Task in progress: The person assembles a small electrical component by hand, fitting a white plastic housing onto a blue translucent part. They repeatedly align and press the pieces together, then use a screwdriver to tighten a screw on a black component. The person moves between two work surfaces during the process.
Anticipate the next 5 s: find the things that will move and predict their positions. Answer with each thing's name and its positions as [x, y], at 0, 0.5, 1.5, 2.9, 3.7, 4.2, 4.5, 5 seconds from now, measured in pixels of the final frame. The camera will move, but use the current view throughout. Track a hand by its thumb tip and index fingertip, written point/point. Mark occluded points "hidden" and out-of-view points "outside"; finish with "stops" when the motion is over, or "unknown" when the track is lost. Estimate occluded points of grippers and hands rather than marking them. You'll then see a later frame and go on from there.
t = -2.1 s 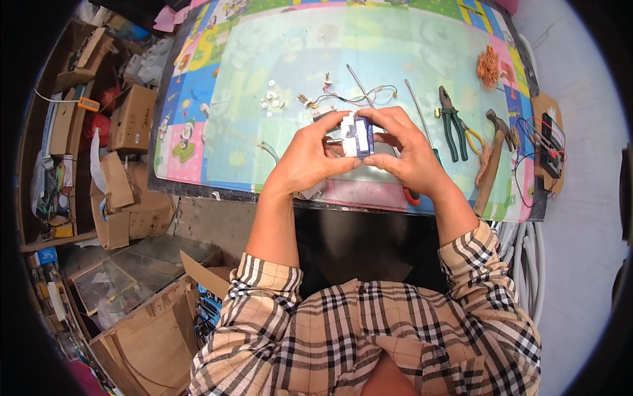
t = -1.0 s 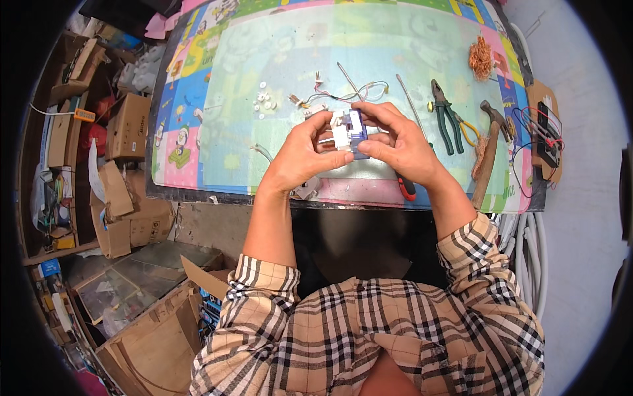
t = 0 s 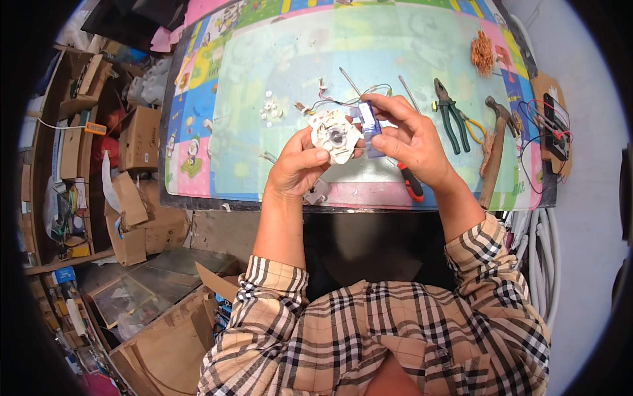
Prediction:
white plastic housing with metal shaft: [334, 137] [333, 135] [346, 127] [355, 129] [354, 125] [355, 122] [348, 120] [344, 120]
blue translucent plastic cover: [370, 129] [359, 130] [365, 134] [371, 119] [365, 118] [372, 113] [381, 109] [372, 115]
left hand: [326, 154]/[346, 119] [349, 162]/[346, 115] [358, 141]/[354, 129] [371, 144]/[354, 129] [372, 143]/[348, 106] [370, 141]/[343, 104] [361, 137]/[333, 105] [363, 136]/[324, 95]
right hand: [371, 140]/[365, 101] [359, 156]/[358, 108] [364, 131]/[359, 113] [371, 121]/[358, 108] [357, 150]/[361, 93] [373, 135]/[369, 92] [383, 120]/[383, 87] [371, 125]/[369, 101]

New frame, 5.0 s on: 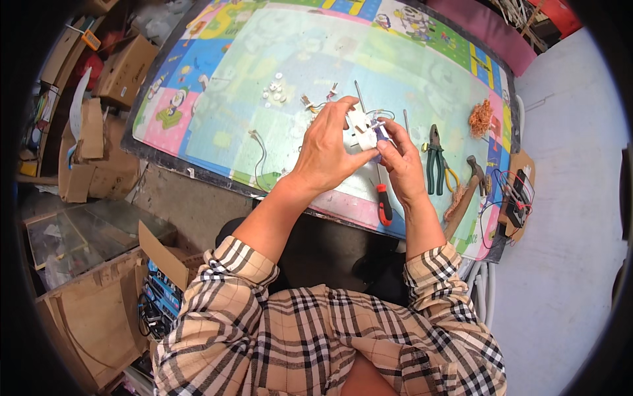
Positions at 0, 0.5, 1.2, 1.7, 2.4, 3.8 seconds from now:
white plastic housing with metal shaft: [360, 129] [359, 124] [333, 126] [341, 130] [346, 138] [344, 137]
blue translucent plastic cover: [381, 134] [387, 132] [376, 138] [371, 139] [365, 140] [362, 145]
left hand: [370, 149]/[354, 99] [366, 148]/[352, 100] [322, 131]/[335, 97] [327, 130]/[347, 107] [331, 117]/[340, 118] [346, 122]/[353, 119]
right hand: [379, 142]/[380, 121] [390, 140]/[397, 115] [377, 155]/[382, 117] [369, 158]/[379, 118] [358, 163]/[370, 122] [351, 167]/[370, 126]

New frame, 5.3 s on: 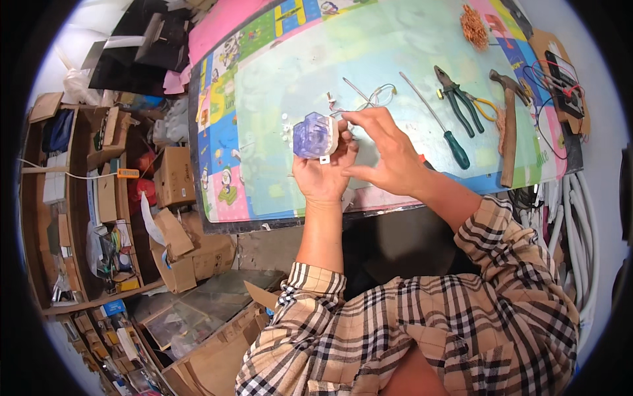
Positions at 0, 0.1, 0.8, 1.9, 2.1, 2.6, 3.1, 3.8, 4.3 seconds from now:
white plastic housing with metal shaft: [329, 139] [334, 138] [360, 127] [362, 134] [360, 136] [363, 137] [364, 142] [364, 142] [356, 142]
blue translucent plastic cover: [311, 137] [315, 135] [344, 126] [346, 136] [347, 139] [349, 142] [342, 142] [339, 145] [330, 148]
left hand: [290, 139]/[321, 118] [300, 138]/[329, 119] [327, 135]/[334, 123] [328, 128]/[351, 118] [329, 129]/[350, 115] [333, 131]/[348, 113] [357, 165]/[339, 118] [353, 170]/[337, 122] [337, 171]/[331, 120]
right hand: [352, 172]/[351, 119] [349, 172]/[349, 117] [360, 153]/[358, 104] [364, 158]/[359, 109] [362, 161]/[358, 112] [366, 160]/[359, 113] [367, 163]/[357, 117] [367, 170]/[358, 117] [360, 171]/[352, 116]

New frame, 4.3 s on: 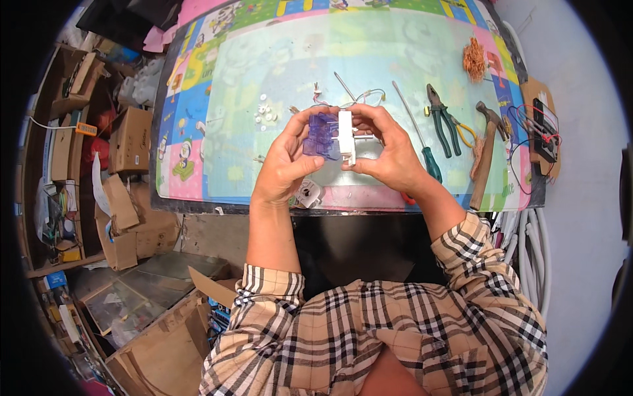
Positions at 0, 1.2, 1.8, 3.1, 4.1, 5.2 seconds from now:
white plastic housing with metal shaft: [346, 137] [357, 128] [367, 120] [363, 122] [374, 114] [370, 113]
blue translucent plastic cover: [321, 137] [312, 130] [316, 122] stops
left hand: [327, 162]/[326, 109] [307, 154]/[309, 99] [314, 149]/[308, 95] [327, 151]/[311, 94] [322, 146]/[309, 97] [319, 148]/[308, 98]
right hand: [344, 167]/[350, 110] [356, 154]/[357, 102] [370, 136]/[360, 100] [364, 143]/[360, 100] [398, 117]/[362, 99] [397, 109]/[360, 98]

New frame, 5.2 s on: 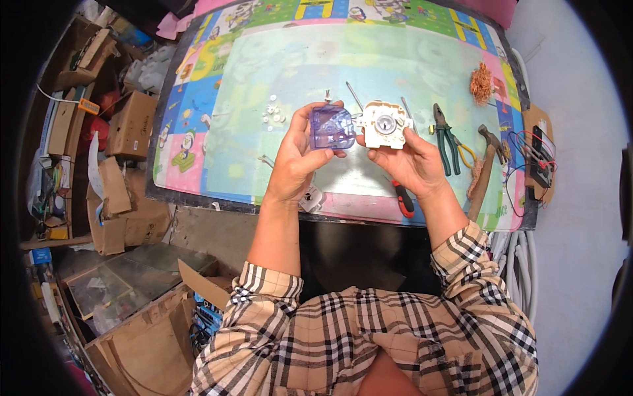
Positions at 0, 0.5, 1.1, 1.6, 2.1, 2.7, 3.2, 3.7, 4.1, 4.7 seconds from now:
white plastic housing with metal shaft: [384, 125] [385, 125] [384, 126] [383, 126] [384, 126] [384, 127] [383, 127] [383, 127] [373, 128] [369, 136]
blue translucent plastic cover: [332, 128] [330, 127] [330, 128] [334, 127] [334, 128] [333, 131] [332, 131] [334, 129] [344, 132] [344, 140]
left hand: [333, 151]/[327, 103] [330, 152]/[325, 99] [331, 151]/[325, 100] [335, 151]/[328, 103] [335, 151]/[326, 102] [333, 154]/[327, 103] [331, 155]/[327, 103] [333, 154]/[328, 105] [356, 150]/[333, 116] [357, 145]/[336, 123]
right hand: [410, 123]/[375, 109] [411, 124]/[374, 110] [409, 128]/[376, 109] [406, 130]/[376, 108] [408, 126]/[372, 111] [411, 126]/[373, 111] [410, 127]/[372, 112] [407, 130]/[374, 111] [388, 136]/[370, 106] [377, 143]/[358, 118]

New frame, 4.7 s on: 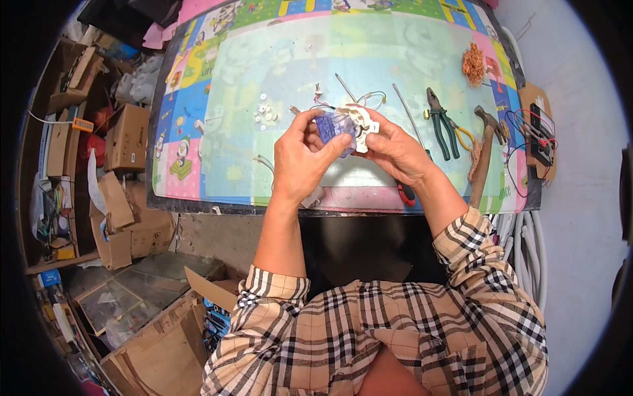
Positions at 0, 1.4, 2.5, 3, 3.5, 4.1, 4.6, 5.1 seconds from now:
white plastic housing with metal shaft: [360, 127] [362, 129] [363, 123] [380, 128] [372, 120] [373, 122] [364, 125] [364, 123]
blue translucent plastic cover: [335, 133] [339, 131] [339, 129] [354, 132] [347, 131] [353, 130] [352, 127] [321, 120]
left hand: [348, 137]/[326, 116] [347, 151]/[334, 108] [359, 140]/[325, 106] [374, 141]/[334, 109] [362, 146]/[330, 108] [360, 150]/[327, 91] [358, 149]/[319, 87] [320, 145]/[314, 94]
right hand: [369, 133]/[348, 109] [369, 126]/[348, 116] [370, 129]/[348, 114] [376, 139]/[353, 111] [385, 132]/[356, 106] [388, 120]/[353, 116] [386, 116]/[353, 116] [384, 113]/[353, 114]

